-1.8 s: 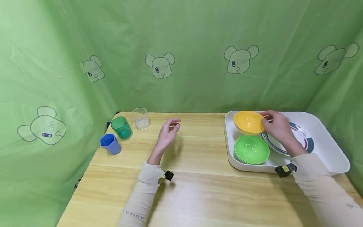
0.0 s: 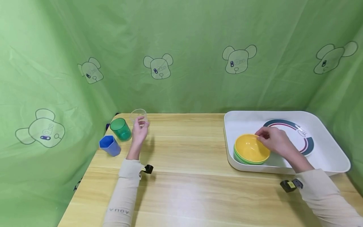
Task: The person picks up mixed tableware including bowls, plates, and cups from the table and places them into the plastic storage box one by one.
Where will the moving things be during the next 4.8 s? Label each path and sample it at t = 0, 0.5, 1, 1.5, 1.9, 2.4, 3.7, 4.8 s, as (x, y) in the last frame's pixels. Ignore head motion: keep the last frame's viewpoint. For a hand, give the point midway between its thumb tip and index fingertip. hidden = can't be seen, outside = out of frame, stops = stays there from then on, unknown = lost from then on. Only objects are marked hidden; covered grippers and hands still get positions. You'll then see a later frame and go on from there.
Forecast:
clear plastic cup: (139, 116) (139, 116) (139, 116) (141, 117) (143, 118) (148, 120) (160, 120) (178, 120)
left hand: (155, 119) (146, 119) (145, 118) (144, 117) (145, 117) (149, 117) (161, 115) (179, 114)
right hand: (264, 138) (264, 138) (265, 138) (265, 139) (265, 139) (264, 139) (257, 126) (242, 114)

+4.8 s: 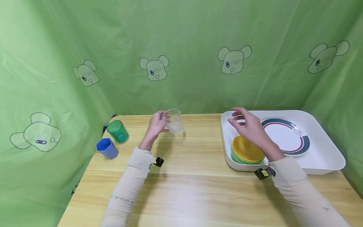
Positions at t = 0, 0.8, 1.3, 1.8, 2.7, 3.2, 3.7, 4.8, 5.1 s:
clear plastic cup: (174, 122) (193, 122) (202, 122) (206, 121) (211, 123) (218, 120) (229, 119) (238, 123) (238, 123)
left hand: (176, 115) (195, 114) (205, 113) (209, 112) (214, 111) (194, 112) (172, 114) (146, 114) (143, 114)
right hand: (238, 114) (231, 111) (228, 109) (223, 111) (227, 112) (236, 109) (245, 108) (254, 113) (255, 115)

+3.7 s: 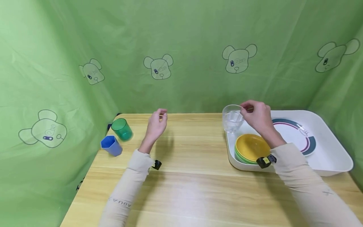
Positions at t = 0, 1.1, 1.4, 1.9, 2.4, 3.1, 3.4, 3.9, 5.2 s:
clear plastic cup: (233, 119) (242, 121) (241, 121) (245, 123) (245, 122) (249, 125) stops
translucent green cup: (122, 129) (122, 129) (122, 129) (122, 129) (122, 129) (125, 128) (126, 128) (127, 128) (151, 121)
left hand: (176, 112) (150, 113) (147, 113) (138, 110) (130, 113) (127, 119) (127, 122) (128, 123) (152, 116)
right hand: (250, 108) (259, 112) (259, 114) (261, 118) (262, 119) (260, 117) (260, 117) (261, 117) (253, 108)

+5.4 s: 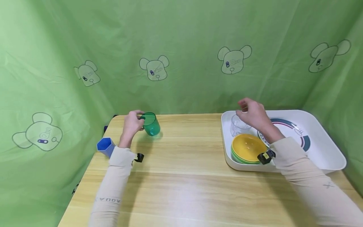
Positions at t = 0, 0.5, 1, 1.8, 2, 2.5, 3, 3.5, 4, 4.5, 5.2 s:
translucent green cup: (151, 124) (160, 122) (167, 122) (187, 123) (191, 123) (197, 121) (202, 121) (204, 121) (204, 121) (208, 118) (229, 110)
left hand: (154, 117) (163, 114) (170, 113) (188, 114) (192, 114) (198, 112) (203, 112) (206, 112) (208, 111) (196, 111) (171, 117)
right hand: (245, 108) (243, 104) (241, 102) (232, 101) (229, 101) (222, 103) (216, 109) (217, 112) (219, 111) (222, 107) (244, 98)

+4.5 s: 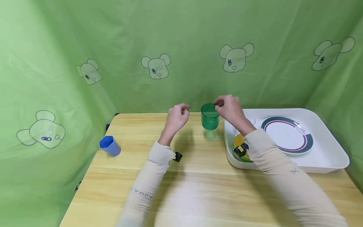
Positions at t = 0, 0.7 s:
translucent green cup: (210, 117) (232, 108)
left hand: (198, 109) (173, 115)
right hand: (224, 105) (246, 96)

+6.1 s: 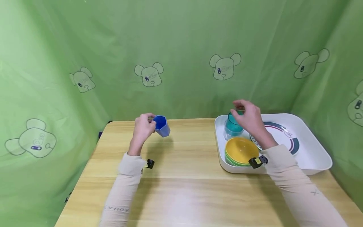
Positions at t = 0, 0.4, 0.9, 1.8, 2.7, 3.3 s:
blue hexagonal cup: (162, 126) (172, 123) (182, 122) (195, 119) (203, 119) (217, 113)
left hand: (164, 120) (174, 117) (184, 115) (199, 113) (208, 112) (201, 115)
right hand: (240, 107) (233, 108) (225, 109) (211, 112) (216, 110) (233, 103)

